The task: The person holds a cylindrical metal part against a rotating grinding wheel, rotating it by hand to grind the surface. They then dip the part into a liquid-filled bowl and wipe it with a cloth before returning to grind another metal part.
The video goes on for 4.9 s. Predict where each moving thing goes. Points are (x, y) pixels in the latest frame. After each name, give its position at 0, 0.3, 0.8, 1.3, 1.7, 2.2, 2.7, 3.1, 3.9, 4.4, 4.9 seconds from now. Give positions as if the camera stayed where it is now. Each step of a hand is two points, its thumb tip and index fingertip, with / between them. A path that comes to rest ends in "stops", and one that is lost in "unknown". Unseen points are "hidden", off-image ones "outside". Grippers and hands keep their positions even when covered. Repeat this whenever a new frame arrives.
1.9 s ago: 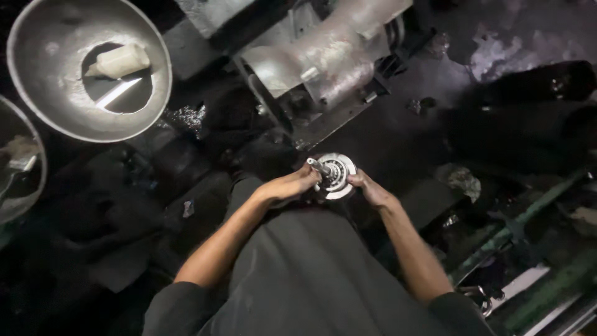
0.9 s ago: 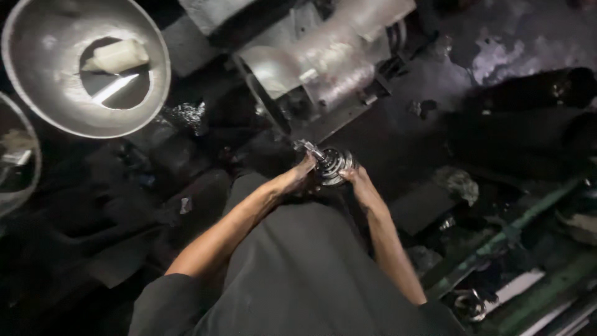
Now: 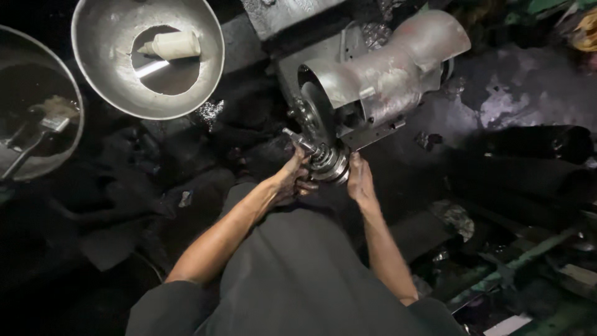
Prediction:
metal crankshaft with connecting rod: (327, 164) (325, 162) (327, 159) (332, 158) (307, 174) (301, 178) (364, 169) (365, 182) (258, 181) (256, 161) (266, 175)
left hand: (295, 147)/(314, 158) (299, 144)/(318, 163) (300, 144)/(317, 156) (310, 155)/(319, 155) (279, 164)/(317, 153) (285, 161)/(312, 159) (337, 166)/(353, 197) (348, 179)/(344, 158) (243, 156)/(274, 151) (235, 138)/(258, 140) (260, 151)/(287, 159)
right hand: (357, 157)/(352, 169) (349, 152)/(348, 166) (353, 154)/(346, 158) (362, 152)/(351, 162) (339, 167)/(338, 157) (345, 212)/(335, 157) (375, 165)/(363, 152) (386, 167)/(369, 167) (269, 178)/(276, 165) (274, 169)/(286, 166) (293, 173)/(300, 173)

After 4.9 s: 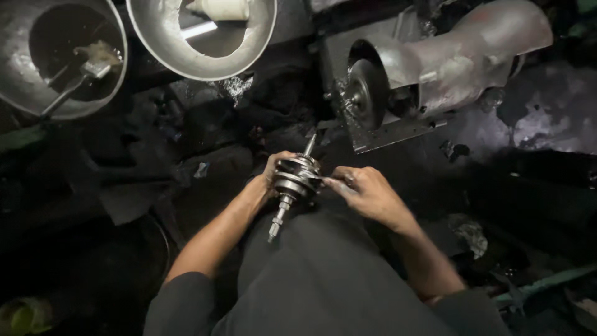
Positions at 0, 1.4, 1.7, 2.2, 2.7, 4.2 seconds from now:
metal crankshaft with connecting rod: (298, 177) (324, 153) (326, 156) (327, 151) (330, 152) (318, 160)
left hand: (294, 151)/(319, 163) (319, 125)/(338, 134) (319, 128)/(338, 136) (314, 127)/(335, 133) (316, 127)/(335, 136) (309, 136)/(325, 151)
right hand: (329, 182)/(335, 182) (373, 152)/(379, 140) (379, 146)/(385, 135) (358, 163)/(357, 152) (327, 176)/(329, 170) (322, 178)/(326, 166)

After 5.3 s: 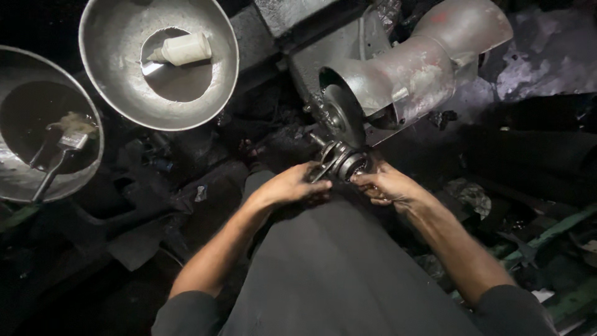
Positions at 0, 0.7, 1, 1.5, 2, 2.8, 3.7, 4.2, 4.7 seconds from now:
metal crankshaft with connecting rod: (344, 161) (368, 164) (385, 179) (436, 195) (452, 199) (365, 158) (375, 159) (386, 155) (400, 149)
left hand: (332, 183)/(333, 170) (336, 163)/(327, 159) (364, 194)/(347, 194) (455, 204)/(433, 205) (452, 207)/(431, 209) (327, 176)/(331, 172) (325, 137)/(324, 136) (335, 138)/(337, 140) (346, 132)/(349, 138)
right hand: (353, 180)/(357, 176) (370, 182)/(387, 150) (385, 206)/(403, 167) (454, 238)/(446, 186) (457, 236)/(439, 182) (370, 157)/(374, 146) (374, 159)/(381, 145) (383, 157)/(393, 142) (396, 154)/(410, 136)

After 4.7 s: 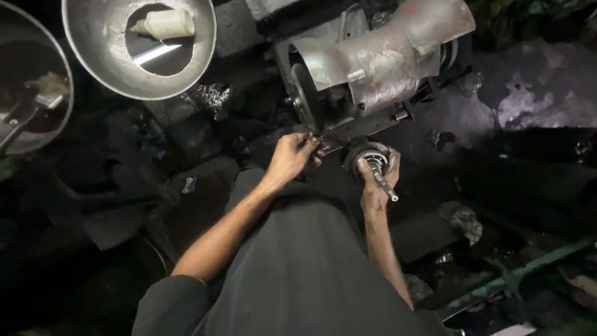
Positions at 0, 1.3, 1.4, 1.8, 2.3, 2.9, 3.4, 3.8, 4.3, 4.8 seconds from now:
metal crankshaft with connecting rod: (368, 159) (337, 175) (335, 174) (321, 174) (313, 177) (314, 177) (314, 167) (300, 159) (312, 157) (301, 153)
left hand: (317, 138)/(320, 144) (317, 143)/(325, 147) (314, 142)/(321, 147) (311, 142)/(316, 143) (310, 146)/(310, 149) (309, 147)/(311, 148) (307, 140)/(309, 136) (304, 159)/(310, 147) (312, 172)/(319, 157) (269, 145)/(303, 135)
right hand: (362, 163)/(378, 147) (323, 185)/(337, 159) (318, 184)/(334, 158) (302, 186)/(322, 160) (299, 188)/(315, 166) (299, 189)/(316, 167) (298, 179)/(313, 155) (328, 167)/(328, 143) (323, 173)/(321, 157) (318, 169)/(317, 151)

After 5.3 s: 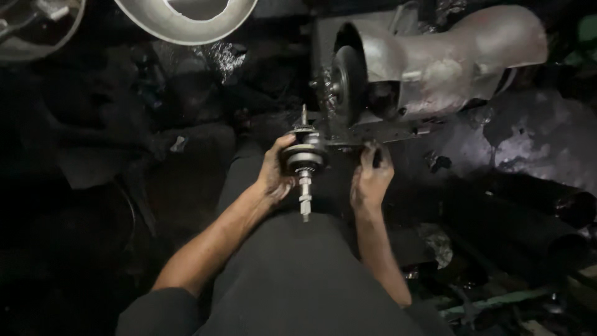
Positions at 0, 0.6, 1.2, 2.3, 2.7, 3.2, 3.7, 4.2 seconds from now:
metal crankshaft with connecting rod: (304, 153) (288, 136) (260, 133) (265, 131) (250, 157) (254, 171) (275, 140) (303, 126)
left hand: (289, 137)/(309, 137) (271, 118)/(292, 118) (266, 153)/(244, 108) (273, 144)/(249, 106) (219, 153)/(244, 124) (256, 160)/(275, 158) (280, 116)/(284, 123) (314, 87)/(323, 116)
right hand: (370, 148)/(365, 147) (338, 142)/(342, 140) (322, 142)/(324, 138) (328, 144)/(333, 137) (285, 181)/(291, 185) (317, 171)/(315, 168) (334, 145)/(345, 139) (362, 139)/(375, 137)

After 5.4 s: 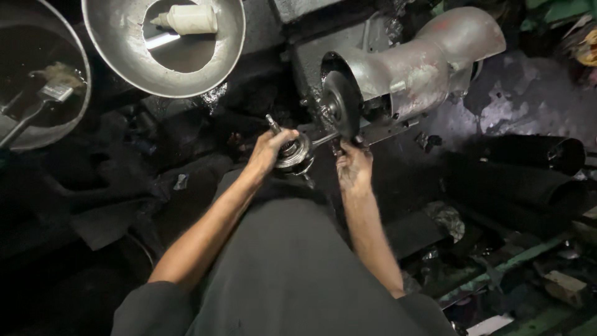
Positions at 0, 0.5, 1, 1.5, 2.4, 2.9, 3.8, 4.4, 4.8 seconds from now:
metal crankshaft with connecting rod: (293, 153) (278, 158) (277, 171) (268, 176) (288, 180) (293, 154) (283, 148) (277, 145) (270, 150)
left hand: (292, 132)/(294, 137) (276, 137)/(282, 144) (279, 172)/(280, 139) (262, 162)/(299, 152) (296, 184)/(296, 157) (295, 141)/(299, 140) (281, 131)/(286, 133) (273, 131)/(278, 137) (275, 149)/(273, 127)
right hand: (344, 142)/(352, 139) (331, 153)/(337, 140) (356, 153)/(349, 161) (302, 206)/(293, 180) (332, 160)/(314, 157) (350, 148)/(357, 142) (330, 137)/(339, 131) (322, 141)/(325, 136) (332, 145)/(325, 136)

